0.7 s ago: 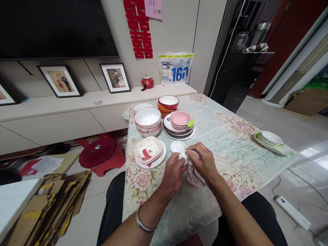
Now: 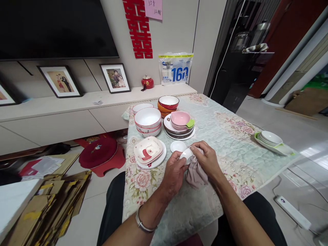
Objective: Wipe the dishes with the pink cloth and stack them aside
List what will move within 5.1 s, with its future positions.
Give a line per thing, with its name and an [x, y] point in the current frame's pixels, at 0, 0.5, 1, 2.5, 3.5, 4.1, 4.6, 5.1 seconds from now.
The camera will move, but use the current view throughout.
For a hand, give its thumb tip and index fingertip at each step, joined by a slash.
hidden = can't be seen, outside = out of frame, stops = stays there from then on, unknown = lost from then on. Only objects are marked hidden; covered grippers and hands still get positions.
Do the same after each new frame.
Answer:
small white dish: [186, 156] [185, 158] [183, 157] [186, 157] [189, 160] [184, 163] stops
pink cloth: [196, 174] [196, 175] [194, 177] [195, 174] [196, 176] [193, 182] stops
right hand: [191, 148]/[190, 150] [189, 151]/[186, 152] [187, 152]/[184, 151] [190, 149]/[190, 150] [194, 152]/[192, 153] [189, 159]/[186, 159] stops

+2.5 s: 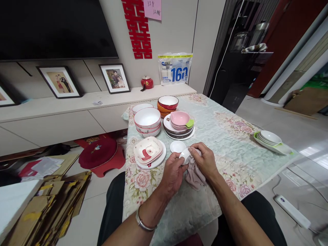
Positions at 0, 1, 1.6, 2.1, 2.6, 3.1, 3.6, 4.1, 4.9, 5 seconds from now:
small white dish: [185, 156] [188, 160] [183, 163] [184, 163] [185, 163] [185, 162] [184, 161] [183, 162] [182, 160] [180, 161]
pink cloth: [195, 174] [195, 176] [192, 182] [194, 182] [194, 181] [195, 179] [194, 180] [193, 180] [192, 182] [192, 184]
left hand: [187, 158]/[185, 156] [187, 161]/[189, 159] [188, 163]/[186, 162] [188, 164]/[187, 162] [188, 164]/[186, 163] [184, 162]/[182, 160] [183, 163]/[181, 160] [183, 162]/[181, 158] [183, 162]/[179, 160] [183, 162]/[179, 161]
right hand: [190, 149]/[189, 150] [193, 152]/[192, 153] [188, 159]/[186, 159] [189, 158]/[187, 157] [189, 157]/[186, 157] [190, 155]/[190, 156] [189, 155]/[190, 156] [188, 157]/[188, 158] [189, 160]/[187, 160] [188, 162]/[185, 163]

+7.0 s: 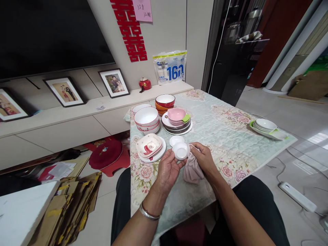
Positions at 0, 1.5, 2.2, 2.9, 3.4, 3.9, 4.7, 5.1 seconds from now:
pink cloth: [193, 169] [191, 179] stops
right hand: [190, 147]/[187, 147] [185, 153]/[181, 155] [181, 161]/[178, 160] [182, 161]/[180, 159] stops

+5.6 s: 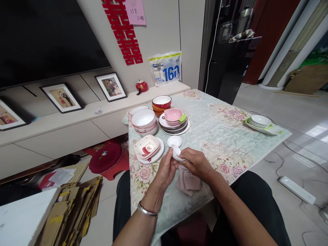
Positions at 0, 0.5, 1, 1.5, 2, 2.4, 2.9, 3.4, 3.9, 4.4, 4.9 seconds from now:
small white dish: [176, 152] [178, 153] [181, 159] [182, 154] [183, 156] [180, 154] [180, 156] [180, 157] [178, 157] stops
left hand: [174, 148]/[179, 150] [175, 150]/[182, 150] [181, 154]/[185, 158] [187, 160]/[184, 146] [189, 163]/[186, 147] [185, 161]/[184, 147] [187, 164]/[184, 148] [185, 164]/[185, 150] [184, 163]/[186, 152] [184, 163]/[182, 149] [182, 162]/[183, 149]
right hand: [181, 160]/[177, 159] [185, 161]/[182, 159] [183, 155]/[182, 153] [185, 157]/[185, 159] [186, 153]/[185, 153] [185, 154]/[183, 153] [184, 156]/[182, 156] [183, 155]/[181, 154] [183, 156]/[181, 156] stops

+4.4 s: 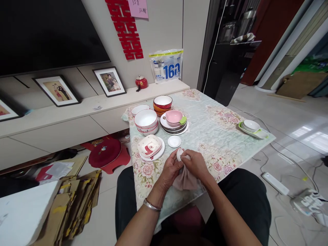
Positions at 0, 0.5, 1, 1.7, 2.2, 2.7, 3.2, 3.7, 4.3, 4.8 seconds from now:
pink cloth: [186, 178] [186, 178] [186, 177] [184, 176] [187, 177] [185, 177] [191, 167] [184, 172] [187, 168] [186, 169]
left hand: [184, 163]/[182, 149] [183, 162]/[183, 150] [183, 162]/[184, 150] [183, 162]/[183, 148] [180, 159]/[180, 148] [177, 155]/[179, 148] [181, 158]/[178, 155] [185, 161]/[183, 156] [185, 161]/[182, 156] [181, 157]/[180, 152]
right hand: [184, 157]/[182, 157] [183, 158]/[179, 157] [184, 157]/[180, 157] [182, 153]/[179, 153] [183, 156]/[180, 158] [181, 161]/[178, 161] [188, 153]/[189, 149] [182, 153]/[177, 154] [186, 149]/[183, 149] [186, 150]/[185, 150]

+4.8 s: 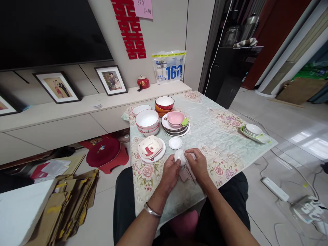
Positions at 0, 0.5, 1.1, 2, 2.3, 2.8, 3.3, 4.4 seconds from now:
small white dish: [180, 158] [178, 156] [178, 154] [179, 157] [179, 156] [181, 155] [177, 157] [187, 151]
pink cloth: [187, 172] [184, 173] [186, 168] [186, 173] [186, 172] [189, 171] [183, 177] [193, 169]
left hand: [182, 160]/[181, 154] [181, 159]/[180, 154] [183, 160]/[179, 157] [184, 162]/[182, 157] [183, 161]/[181, 157] [183, 161]/[181, 156] [182, 160]/[181, 158] [189, 151]/[189, 149]
right hand: [187, 153]/[186, 152] [186, 157]/[182, 157] [187, 151]/[185, 148] [184, 151]/[179, 148] [186, 151]/[182, 147] [189, 149]/[183, 148] [182, 154]/[177, 149] [195, 146]/[191, 144]

